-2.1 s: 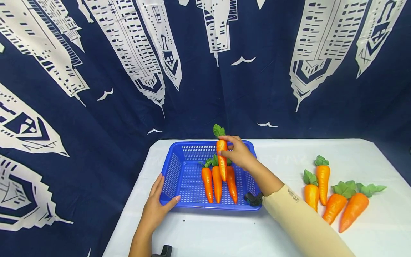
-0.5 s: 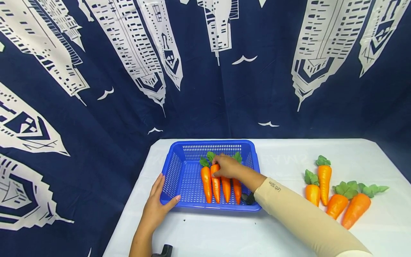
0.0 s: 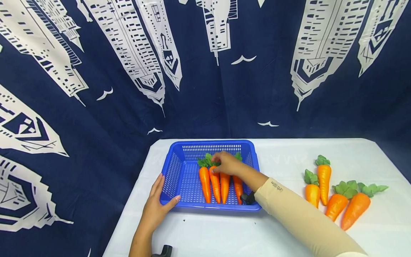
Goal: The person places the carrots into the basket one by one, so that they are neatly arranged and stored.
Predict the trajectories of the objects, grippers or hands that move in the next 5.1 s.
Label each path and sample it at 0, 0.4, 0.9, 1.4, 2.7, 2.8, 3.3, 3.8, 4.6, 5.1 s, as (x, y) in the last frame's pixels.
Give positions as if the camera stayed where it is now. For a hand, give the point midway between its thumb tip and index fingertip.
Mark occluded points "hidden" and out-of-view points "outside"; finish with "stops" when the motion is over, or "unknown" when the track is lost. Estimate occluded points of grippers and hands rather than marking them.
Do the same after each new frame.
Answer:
yellow-orange toy carrot with green leaves: (312, 194) (312, 194) (312, 194) (312, 194) (312, 194) (312, 194) (313, 205) (310, 203) (305, 198) (296, 188)
right hand: (216, 167) (215, 155) (232, 144) (259, 144) (307, 172) (308, 174) (313, 183) (307, 189) (305, 184) (296, 171)

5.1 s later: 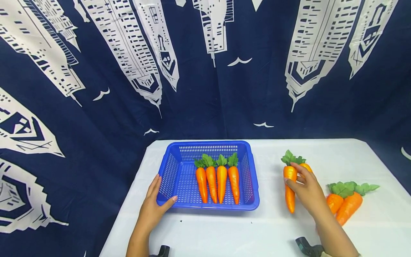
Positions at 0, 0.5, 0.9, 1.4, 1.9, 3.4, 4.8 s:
yellow-orange toy carrot with green leaves: (290, 183) (278, 171) (263, 161) (241, 154) (228, 144) (215, 177) (216, 179)
right hand: (291, 170) (282, 155) (268, 146) (243, 142) (229, 134) (217, 167) (231, 139)

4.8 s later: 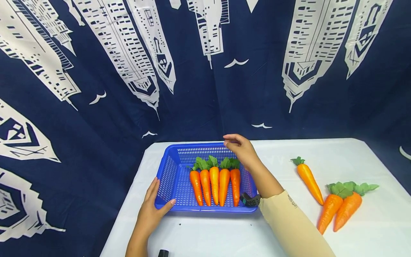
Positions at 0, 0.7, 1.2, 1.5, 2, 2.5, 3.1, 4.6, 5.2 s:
yellow-orange toy carrot with short leaves: (308, 179) (308, 179) (308, 179) (308, 179) (304, 173) (303, 172) (302, 172) (279, 163) (263, 150)
right hand: (229, 140) (257, 141) (280, 147) (294, 154) (306, 163) (308, 169) (309, 168) (286, 147) (269, 134)

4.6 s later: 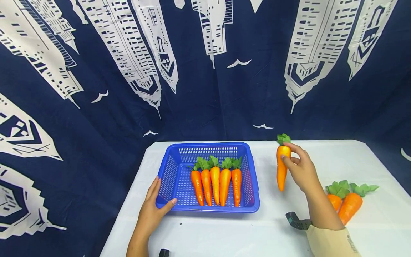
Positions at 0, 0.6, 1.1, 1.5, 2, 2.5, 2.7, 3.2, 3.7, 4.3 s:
yellow-orange toy carrot with short leaves: (283, 163) (266, 149) (242, 143) (224, 150) (214, 161) (211, 170) (211, 175) (207, 181) stops
right hand: (288, 148) (271, 134) (246, 131) (227, 137) (217, 152) (213, 162) (212, 167) (209, 173) (209, 174) (210, 159)

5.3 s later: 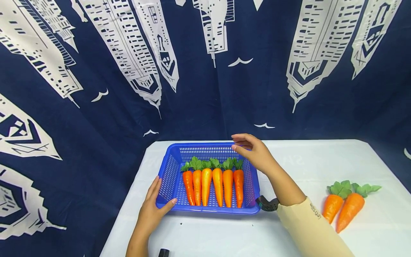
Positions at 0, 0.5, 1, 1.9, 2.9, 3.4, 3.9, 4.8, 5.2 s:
deep orange toy carrot with broad leaves: (332, 206) (332, 206) (332, 206) (332, 206) (328, 207) (319, 208) (312, 200) (281, 174) (264, 168)
right hand: (237, 142) (264, 144) (299, 156) (338, 185) (321, 191) (317, 195) (313, 187) (285, 158) (266, 151)

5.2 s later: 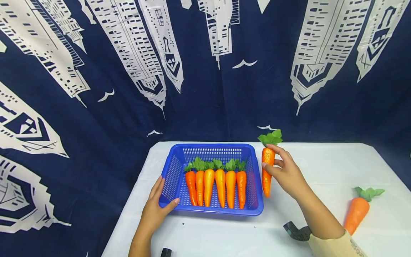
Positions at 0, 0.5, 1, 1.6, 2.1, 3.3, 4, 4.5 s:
deep orange toy carrot with broad leaves: (267, 167) (248, 159) (233, 155) (222, 153) (216, 165) (212, 184) stops
right hand: (269, 153) (248, 147) (233, 145) (221, 144) (218, 156) (214, 175) (215, 160) (228, 145)

